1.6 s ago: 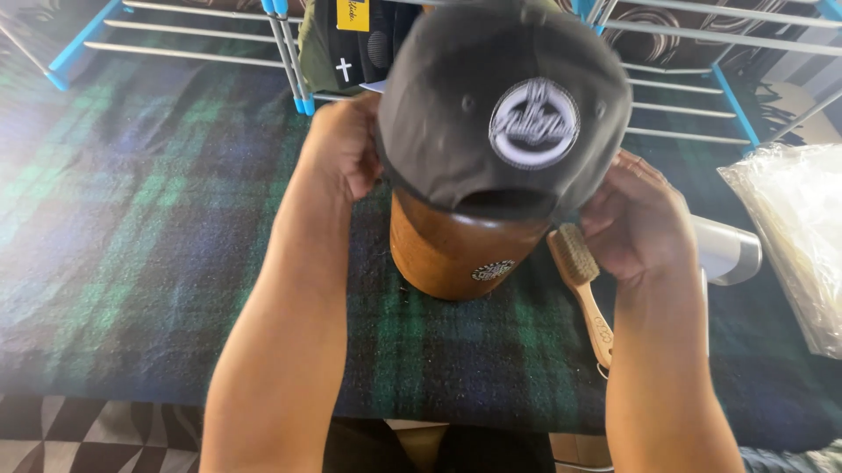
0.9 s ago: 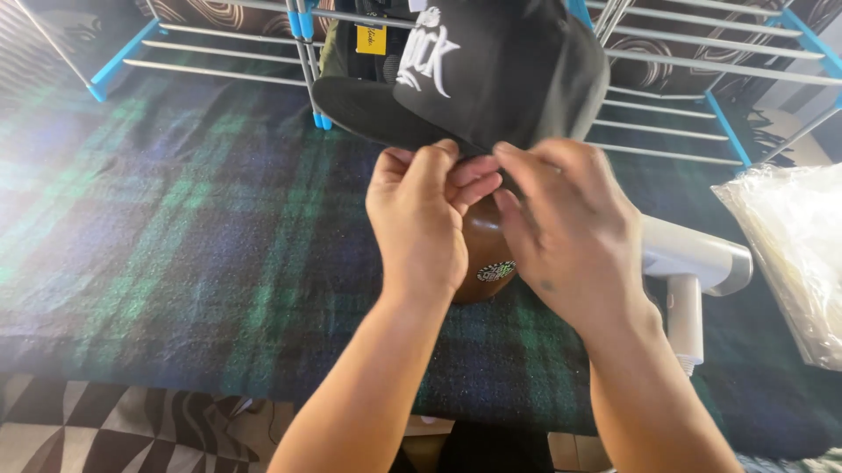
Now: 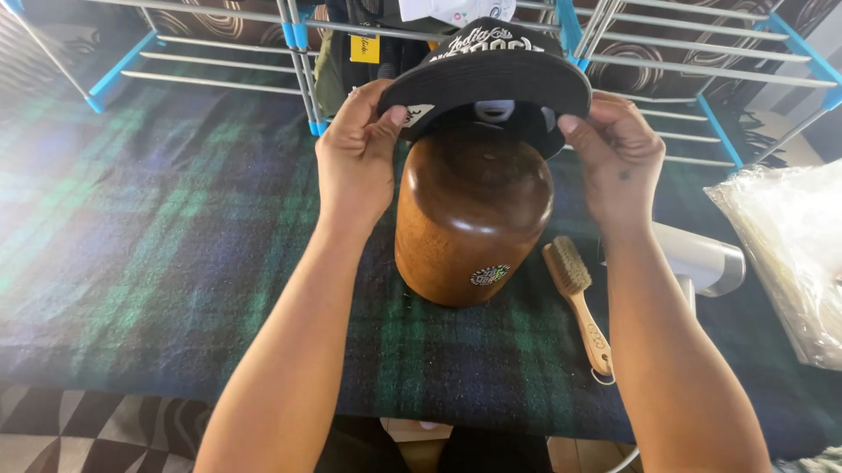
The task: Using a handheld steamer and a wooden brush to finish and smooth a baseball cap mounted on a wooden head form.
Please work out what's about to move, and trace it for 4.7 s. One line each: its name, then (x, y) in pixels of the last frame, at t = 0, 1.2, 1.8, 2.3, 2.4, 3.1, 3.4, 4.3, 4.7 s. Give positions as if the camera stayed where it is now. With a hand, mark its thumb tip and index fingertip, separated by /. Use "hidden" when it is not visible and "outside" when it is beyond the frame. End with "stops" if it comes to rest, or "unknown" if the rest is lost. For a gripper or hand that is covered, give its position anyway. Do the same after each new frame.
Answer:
black Moonrock baseball cap: (487, 81) (478, 223) (478, 225) (479, 230) (478, 228) (475, 229) (479, 230) (479, 234) (479, 237)
white handheld steamer: (695, 263) (695, 263) (695, 263) (695, 263) (695, 263) (695, 263) (674, 271) (545, 83) (467, 98)
left hand: (401, 112)/(398, 83) (404, 304)/(428, 298) (410, 123)/(428, 127) (403, 154)/(423, 188) (400, 159)/(420, 187) (355, 245)/(369, 241) (376, 270)/(401, 270) (392, 283)/(423, 268) (391, 282)/(423, 274)
right hand: (566, 123)/(578, 111) (548, 317)/(538, 305) (543, 162)/(533, 151) (544, 186)/(526, 190) (553, 183)/(526, 193) (699, 280)/(712, 323) (669, 306)/(685, 311) (590, 135)/(629, 81) (518, 136)/(553, 88)

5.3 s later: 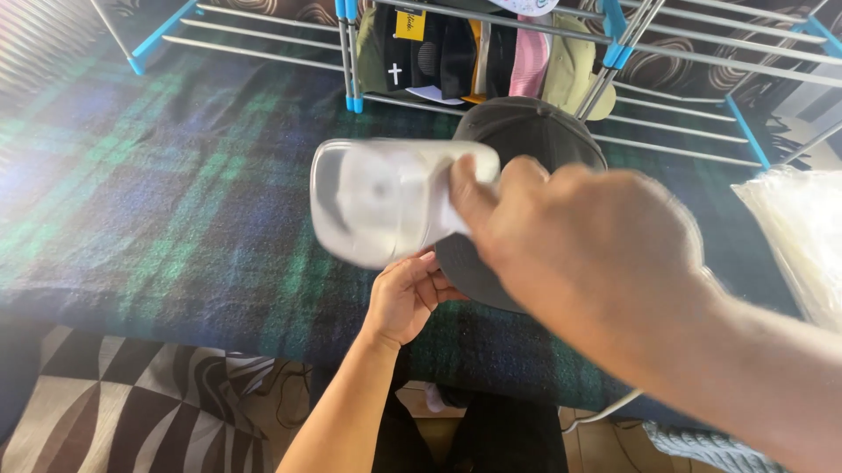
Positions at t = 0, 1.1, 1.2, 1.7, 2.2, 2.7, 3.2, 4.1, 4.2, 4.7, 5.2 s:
black Moonrock baseball cap: (529, 151) (514, 213) (515, 214) (515, 179) (513, 207) stops
white handheld steamer: (401, 197) (610, 80) (610, 96) (550, 268) (721, 85) (724, 134) (747, 125) (689, 226) (711, 214) (686, 186) (724, 200)
left hand: (431, 257)/(459, 250) (432, 263)/(457, 231) (432, 262)/(456, 230) (427, 239)/(428, 213) (468, 101)/(488, 114) (428, 157)/(443, 180) (435, 228)/(438, 211) stops
right hand: (548, 210)/(478, 158) (637, 140)/(651, 86) (629, 164)/(653, 107) (597, 335)/(608, 275) (738, 152)/(751, 138) (711, 186)/(714, 180) (738, 182)/(744, 192) (675, 257)/(665, 259) (698, 251)/(687, 253) (677, 217)/(661, 223) (708, 252)/(714, 245)

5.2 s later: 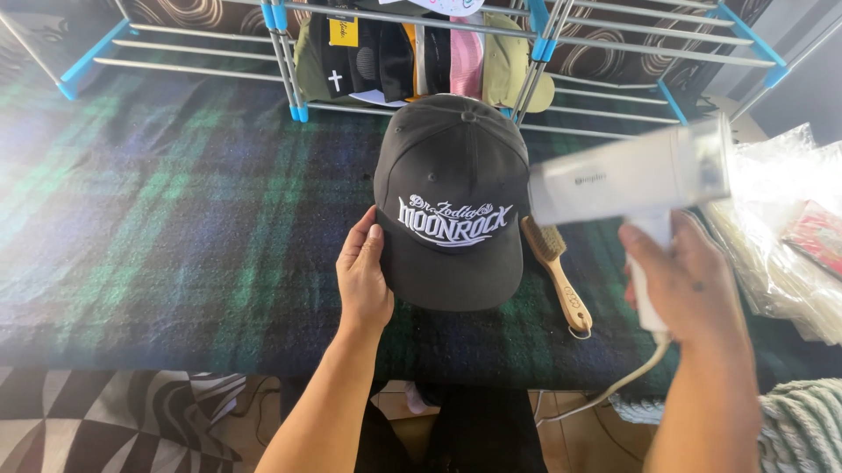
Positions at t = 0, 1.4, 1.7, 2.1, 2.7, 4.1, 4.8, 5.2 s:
black Moonrock baseball cap: (451, 201) (450, 203) (448, 203) (446, 202) (454, 206) (461, 206) (464, 222) (459, 208)
white handheld steamer: (631, 177) (627, 181) (597, 90) (606, 140) (380, 49) (322, 71) (304, 73) (506, 77)
left hand: (373, 230)/(376, 209) (373, 230)/(375, 211) (371, 231)/(374, 210) (371, 231)/(376, 210) (368, 234)/(384, 217) (384, 240)/(398, 231) stops
right hand: (625, 228)/(634, 221) (624, 224)/(631, 215) (600, 162)/(616, 132) (595, 223)/(613, 171) (418, 63)/(424, 21) (365, 88)/(378, 52) (422, 93)/(382, 107) (545, 117)/(557, 82)

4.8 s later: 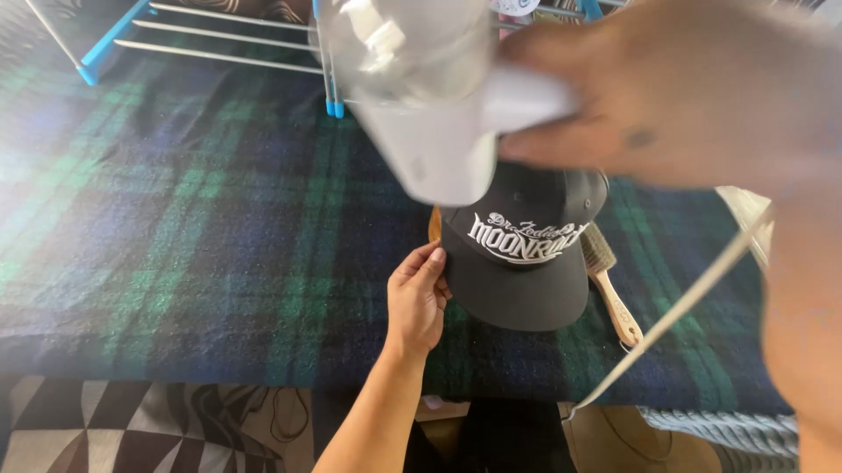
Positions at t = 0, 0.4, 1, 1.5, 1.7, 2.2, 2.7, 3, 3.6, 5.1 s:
black Moonrock baseball cap: (521, 234) (524, 223) (527, 217) (532, 218) (551, 220) (541, 221) (553, 209) (555, 199) (569, 209) (558, 222)
white handheld steamer: (428, 92) (610, 97) (735, 152) (675, 277) (672, 279) (583, 272) (465, 232) (411, 190) (479, 230) (591, 304)
left hand: (439, 252)/(448, 244) (436, 249)/(446, 239) (434, 249)/(444, 238) (429, 250)/(435, 238) (433, 267)/(457, 263) (413, 285)/(471, 268) (384, 298)/(472, 269) (387, 297)/(470, 268) (394, 291)/(475, 271) (455, 296)/(460, 278)
right hand: (562, 122)/(508, 132) (657, 144)/(661, 104) (711, 230)/(726, 219) (652, 316)/(661, 339) (678, 342)/(684, 318) (608, 343)/(610, 298) (511, 296)/(521, 242) (456, 249)/(476, 203) (527, 298)/(529, 240) (626, 370)/(639, 353)

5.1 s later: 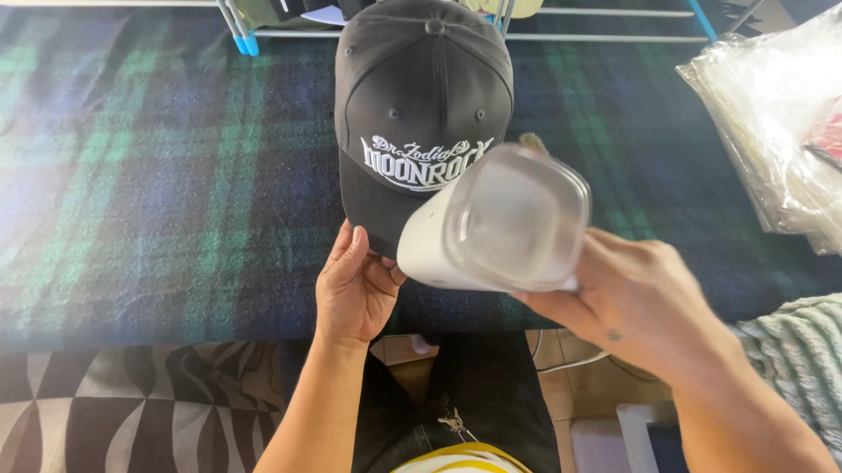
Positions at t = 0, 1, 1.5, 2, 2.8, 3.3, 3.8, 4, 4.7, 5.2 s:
black Moonrock baseball cap: (424, 129) (404, 134) (393, 134) (404, 110) (408, 138) (419, 129) (418, 126) (417, 124) (428, 126) (426, 123)
white handheld steamer: (497, 223) (619, 125) (535, 200) (290, 158) outside outside (613, 152) (635, 133) (602, 38) (599, 116)
left hand: (363, 233)/(367, 212) (360, 235)/(370, 208) (328, 225)/(371, 207) (280, 239)/(379, 202) (291, 130)/(275, 99) outside outside outside (335, 151)/(337, 125) (330, 154)/(336, 124)
right hand: (532, 290)/(551, 270) (623, 192)/(656, 175) (565, 257)/(570, 235) (379, 217)/(381, 156) (557, 58)/outside (569, 55)/outside (581, 204)/(588, 213) (618, 189)/(626, 186) (597, 79)/(590, 94) (581, 161)/(578, 165)

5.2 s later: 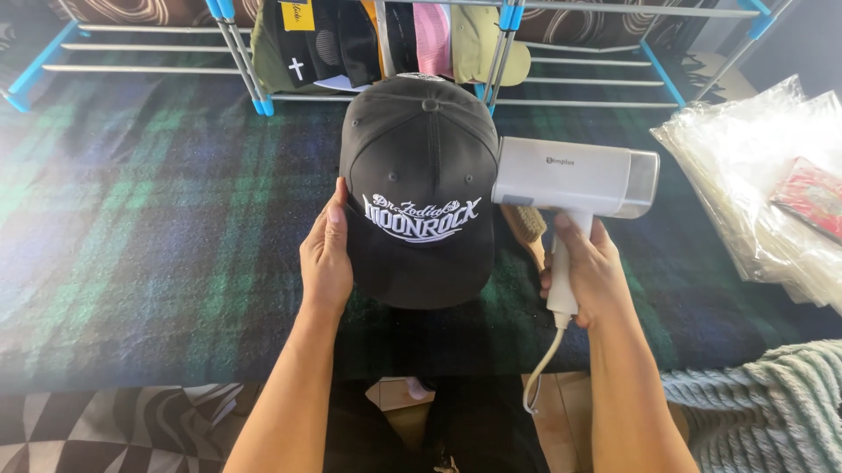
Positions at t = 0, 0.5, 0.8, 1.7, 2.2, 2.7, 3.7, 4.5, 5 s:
black Moonrock baseball cap: (420, 191) (406, 194) (385, 201) (394, 194) (394, 194) (394, 194) (410, 197) (401, 198) (395, 199)
white handheld steamer: (575, 181) (560, 251) (605, 134) (219, 213) (658, 167) (615, 166) (608, 172) stops
wooden brush: (529, 236) (529, 236) (529, 236) (529, 236) (529, 236) (529, 236) (549, 254) (490, 277) (539, 236)
left hand: (335, 208)/(341, 182) (331, 209)/(343, 185) (322, 214)/(336, 186) (188, 255)/(206, 223) (208, 242)/(220, 217) (234, 228)/(241, 215) (391, 303)/(398, 276) stops
right hand: (563, 218)/(562, 221) (558, 298)/(554, 284) (586, 214)/(613, 210) (343, 259)/(320, 187) (666, 190)/(663, 212) (624, 182)/(624, 205) (580, 285)/(591, 256) (554, 295)/(539, 270) (587, 264)/(580, 238)

